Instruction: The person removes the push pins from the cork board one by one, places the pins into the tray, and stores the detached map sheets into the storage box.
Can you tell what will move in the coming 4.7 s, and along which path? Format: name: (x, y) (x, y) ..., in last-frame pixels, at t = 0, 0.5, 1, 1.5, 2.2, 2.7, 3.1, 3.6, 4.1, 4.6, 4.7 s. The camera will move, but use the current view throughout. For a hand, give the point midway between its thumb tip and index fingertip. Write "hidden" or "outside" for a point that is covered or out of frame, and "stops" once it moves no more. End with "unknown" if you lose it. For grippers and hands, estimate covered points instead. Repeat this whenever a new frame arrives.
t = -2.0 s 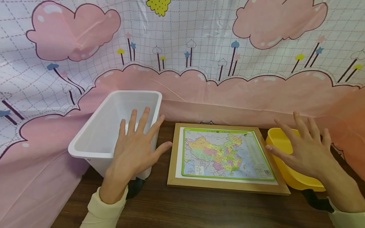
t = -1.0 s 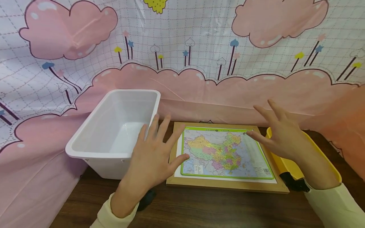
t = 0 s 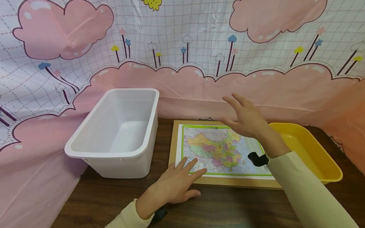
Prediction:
left hand: (206, 179) (198, 179) (196, 178) stops
right hand: (223, 108) (218, 109) (218, 115) (220, 123) (218, 130) stops

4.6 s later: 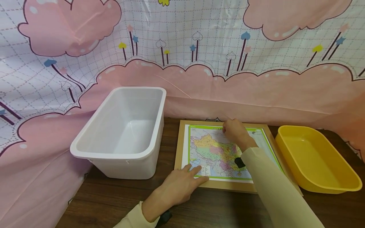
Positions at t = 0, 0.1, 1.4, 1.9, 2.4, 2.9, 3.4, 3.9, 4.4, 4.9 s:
metal push pin: (224, 129) (223, 129) (228, 122) (238, 123) (263, 123) (289, 129) (296, 134) (299, 146) hidden hidden
right hand: (226, 130) (225, 130) (230, 123) (239, 124) (264, 123) (288, 129) (297, 134) (300, 145) (293, 140) (289, 136)

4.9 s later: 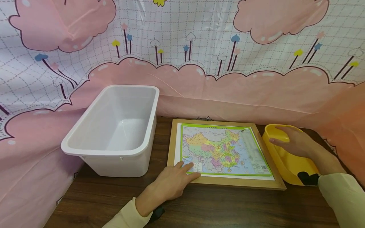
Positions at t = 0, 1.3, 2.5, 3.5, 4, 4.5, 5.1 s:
right hand: (274, 132) (238, 122) (238, 123) (234, 132) (236, 132) (239, 133) (241, 131)

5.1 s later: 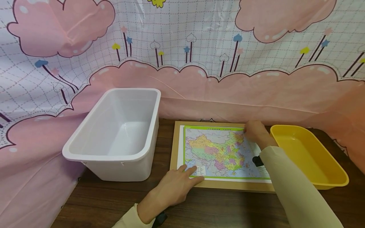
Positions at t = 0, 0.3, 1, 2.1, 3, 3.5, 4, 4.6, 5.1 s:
metal push pin: (245, 132) (245, 132) (245, 132) (252, 124) (285, 131) (291, 133) (289, 138) (288, 154) (288, 154)
right hand: (245, 132) (245, 132) (246, 132) (253, 125) (285, 132) (291, 134) (292, 139) (286, 141) (284, 138)

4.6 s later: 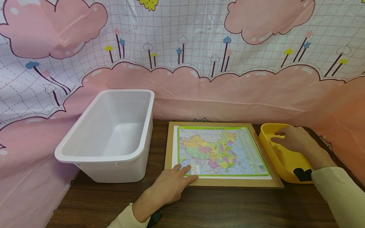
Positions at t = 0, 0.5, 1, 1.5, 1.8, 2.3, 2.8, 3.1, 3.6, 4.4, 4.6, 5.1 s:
left hand: (192, 181) (192, 181) (192, 180) (193, 179) (193, 179) (198, 178) (196, 166) (183, 157) (150, 148) (123, 157) stops
right hand: (276, 138) (274, 135) (268, 126) (263, 124) (259, 127) (251, 130) (248, 130) (246, 130) (245, 130) (242, 128) (241, 127) (239, 124)

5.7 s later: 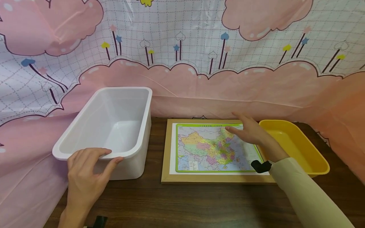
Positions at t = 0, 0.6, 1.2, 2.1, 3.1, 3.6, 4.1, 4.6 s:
right hand: (230, 120) (231, 130) (232, 136) (233, 136) (240, 131) (242, 125) (245, 124) (246, 122)

